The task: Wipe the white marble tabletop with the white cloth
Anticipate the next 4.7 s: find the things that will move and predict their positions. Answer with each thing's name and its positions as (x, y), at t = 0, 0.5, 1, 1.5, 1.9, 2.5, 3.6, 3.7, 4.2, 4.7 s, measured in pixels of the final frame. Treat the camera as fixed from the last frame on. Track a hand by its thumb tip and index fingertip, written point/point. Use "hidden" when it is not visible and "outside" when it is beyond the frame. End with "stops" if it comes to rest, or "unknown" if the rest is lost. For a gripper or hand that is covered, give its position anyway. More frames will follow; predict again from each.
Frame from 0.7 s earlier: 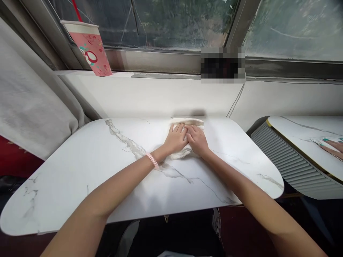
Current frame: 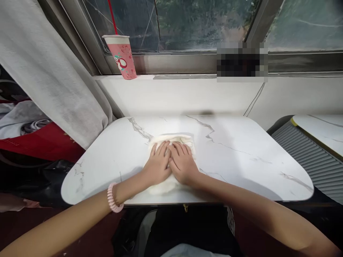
white cloth: (170, 163) (165, 127) (162, 127) (127, 170) (119, 164) (135, 126) (105, 171) (108, 174) (134, 140) (145, 126)
left hand: (171, 161)/(173, 147) (164, 125)/(168, 119) (160, 128)/(164, 120) (125, 170)/(133, 150) (119, 163)/(125, 144) (134, 124)/(139, 118) (105, 171)/(110, 153) (107, 174)/(112, 154) (134, 142)/(138, 130) (144, 124)/(148, 117)
right hand: (171, 158)/(167, 146) (165, 122)/(161, 117) (161, 124)/(159, 119) (119, 170)/(123, 153) (112, 162)/(116, 147) (133, 120)/(134, 115) (100, 169)/(101, 154) (102, 172)/(103, 156) (131, 137)/(132, 129) (144, 120)/(142, 115)

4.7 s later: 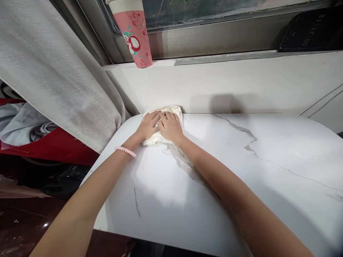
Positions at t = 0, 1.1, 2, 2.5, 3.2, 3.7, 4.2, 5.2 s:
white cloth: (162, 126) (171, 196) (190, 128) (208, 178) (228, 147) (223, 125) (242, 149) (279, 169)
left hand: (161, 125)/(165, 115) (174, 193)/(179, 166) (191, 127)/(191, 117) (218, 176)/(212, 154) (233, 145)/(230, 131) (231, 123)/(227, 114) (251, 147)/(244, 133) (299, 170)/(286, 148)
right hand: (161, 121)/(159, 114) (171, 196)/(166, 171) (193, 123)/(187, 117) (219, 175)/(207, 158) (234, 142)/(225, 131) (230, 120)/(221, 113) (250, 144)/(239, 133) (297, 166)/(280, 149)

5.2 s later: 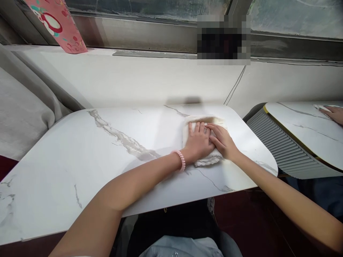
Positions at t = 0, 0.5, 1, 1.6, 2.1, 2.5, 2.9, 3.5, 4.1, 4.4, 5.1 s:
white cloth: (204, 141) (198, 113) (205, 119) (244, 157) (243, 133) (221, 114) (227, 119) (237, 160) (206, 142) (200, 124) (188, 115)
left hand: (213, 138)/(209, 126) (204, 110)/(201, 105) (213, 117)/(207, 109) (255, 161)/(243, 143) (253, 133)/(247, 124) (227, 112)/(224, 107) (234, 118)/(228, 111) (248, 162)/(240, 144) (216, 140)/(211, 127) (207, 122)/(205, 114) (195, 111)/(192, 106)
right hand: (210, 136)/(204, 126) (203, 109)/(197, 104) (211, 115)/(204, 110) (248, 155)/(239, 143) (249, 131)/(242, 122) (226, 111)/(220, 105) (231, 117)/(225, 110) (243, 157)/(235, 144) (213, 139)/(206, 129) (206, 121)/(200, 114) (193, 110)/(188, 105)

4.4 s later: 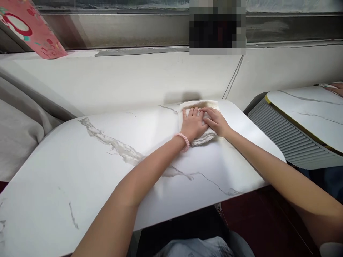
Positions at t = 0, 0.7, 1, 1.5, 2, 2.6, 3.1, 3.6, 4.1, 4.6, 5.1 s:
white cloth: (199, 123) (186, 113) (184, 119) (185, 162) (163, 167) (155, 120) (145, 122) (137, 166) (113, 190) (111, 136) (104, 125)
left hand: (207, 120)/(203, 111) (192, 109)/(189, 103) (188, 116)/(185, 109) (194, 160)/(188, 142) (169, 166)/(168, 148) (156, 119)/(157, 110) (144, 121)/(146, 112) (139, 168)/(140, 149) (113, 188)/(118, 162) (111, 134)/(117, 122) (102, 124)/(107, 115)
right hand: (205, 119)/(198, 111) (190, 108)/(184, 104) (187, 115)/(181, 110) (191, 159)/(181, 148) (168, 164)/(158, 152) (155, 117)/(150, 112) (144, 118)/(140, 114) (137, 166)/(131, 154) (106, 191)/(104, 171) (106, 132)/(104, 122) (97, 120)/(96, 114)

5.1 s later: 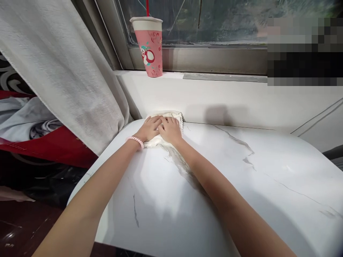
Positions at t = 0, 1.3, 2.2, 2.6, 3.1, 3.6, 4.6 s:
white cloth: (163, 129) (104, 191) (141, 129) (141, 129) (126, 152) (118, 207) (165, 130)
left hand: (162, 129)/(166, 121) (103, 192)/(115, 166) (140, 129)/(146, 121) (140, 129)/(146, 121) (127, 155)/(136, 141) (121, 209)/(127, 181) (165, 130)/(167, 121)
right hand: (161, 125)/(160, 119) (89, 198)/(101, 170) (137, 125)/(140, 118) (137, 125)/(139, 118) (120, 153)/(125, 140) (109, 218)/(113, 187) (163, 127)/(164, 120)

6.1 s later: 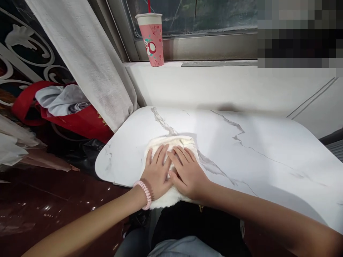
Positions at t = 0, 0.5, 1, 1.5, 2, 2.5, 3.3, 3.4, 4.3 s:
white cloth: (170, 170) (187, 138) (194, 117) (203, 124) (211, 146) (220, 187) (236, 176) (236, 161) (242, 121)
left hand: (173, 171)/(175, 150) (188, 140)/(188, 127) (195, 116)/(195, 108) (202, 126)/(205, 115) (214, 148)/(213, 134) (229, 193)/(227, 166) (251, 183)/(243, 157) (248, 165)/(243, 145) (251, 120)/(244, 112)
right hand: (169, 171)/(166, 153) (186, 137)/(183, 127) (195, 113)/(192, 107) (202, 122)/(201, 114) (213, 145)/(210, 133) (224, 196)/(221, 169) (242, 179)/(237, 153) (243, 161)/(236, 142) (248, 116)/(241, 111)

